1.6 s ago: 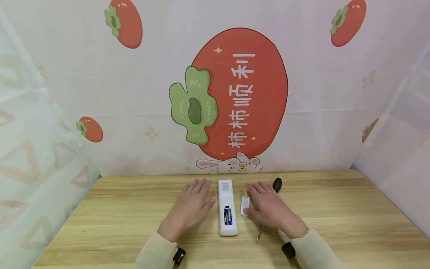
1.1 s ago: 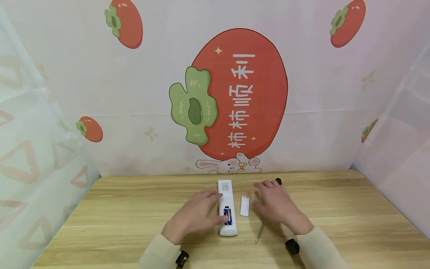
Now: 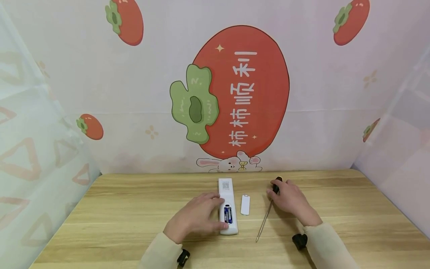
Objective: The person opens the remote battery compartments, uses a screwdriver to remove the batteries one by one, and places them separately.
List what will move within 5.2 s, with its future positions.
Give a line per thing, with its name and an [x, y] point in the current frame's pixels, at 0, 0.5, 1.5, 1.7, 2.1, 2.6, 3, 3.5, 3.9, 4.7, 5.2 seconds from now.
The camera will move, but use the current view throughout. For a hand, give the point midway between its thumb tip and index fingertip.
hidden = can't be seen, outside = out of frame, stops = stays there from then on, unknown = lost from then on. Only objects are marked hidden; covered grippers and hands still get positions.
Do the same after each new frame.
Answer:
right hand: [266, 188] [268, 191] [276, 187] [274, 186] [268, 183] [264, 186] [267, 191] [267, 192] [270, 189] [278, 192] [277, 189]

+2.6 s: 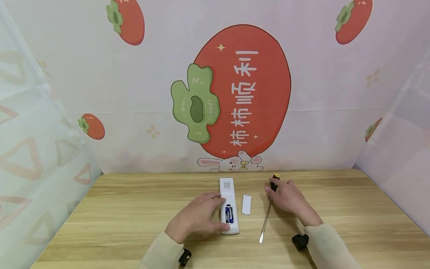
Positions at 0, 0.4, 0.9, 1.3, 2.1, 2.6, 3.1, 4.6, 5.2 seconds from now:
black and yellow screwdriver: [271, 201] [272, 201] [272, 204] [273, 208] [275, 209] [274, 207] [273, 196] [264, 181] [260, 183]
right hand: [265, 185] [268, 190] [268, 192] [272, 189] [279, 192] [278, 188] [279, 176] [272, 159] [268, 160]

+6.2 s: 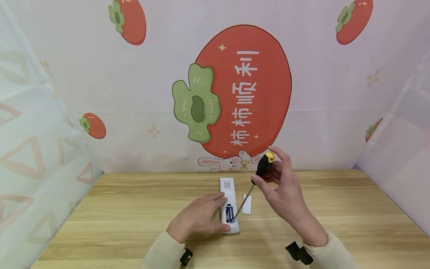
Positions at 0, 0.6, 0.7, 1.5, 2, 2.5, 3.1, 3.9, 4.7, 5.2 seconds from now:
black and yellow screwdriver: [254, 185] [251, 186] [251, 186] [250, 185] [247, 181] [242, 181] [240, 182] [240, 181] [240, 188] [240, 187]
right hand: [257, 164] [250, 167] [249, 167] [250, 165] [245, 160] [236, 164] [235, 165] [236, 163] [231, 185] [232, 186]

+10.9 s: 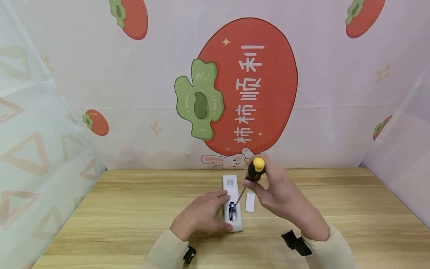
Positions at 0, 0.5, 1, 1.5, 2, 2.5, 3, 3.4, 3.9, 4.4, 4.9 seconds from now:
black and yellow screwdriver: [249, 180] [249, 185] [246, 188] [245, 190] [249, 194] [251, 194] [255, 197] [257, 195] [252, 200] [246, 216] [244, 226]
right hand: [242, 178] [242, 181] [238, 185] [237, 188] [241, 192] [244, 193] [250, 194] [253, 193] [247, 199] [237, 220] [237, 225]

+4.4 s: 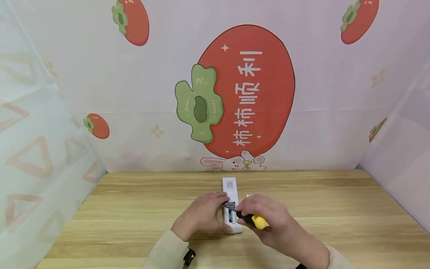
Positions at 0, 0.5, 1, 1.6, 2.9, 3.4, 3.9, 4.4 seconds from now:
black and yellow screwdriver: [245, 217] [243, 226] [243, 232] [250, 222] [255, 219] [256, 215] [254, 210] [250, 199]
blue battery: [230, 204] [230, 205] [231, 206] [232, 200] [245, 200] hidden hidden hidden
white battery cover: [249, 197] [249, 197] [249, 197] [249, 197] [252, 199] [253, 203] [253, 206] [254, 209]
right hand: [237, 221] [236, 226] [241, 231] [246, 225] [248, 223] [247, 219] [246, 214] [241, 203]

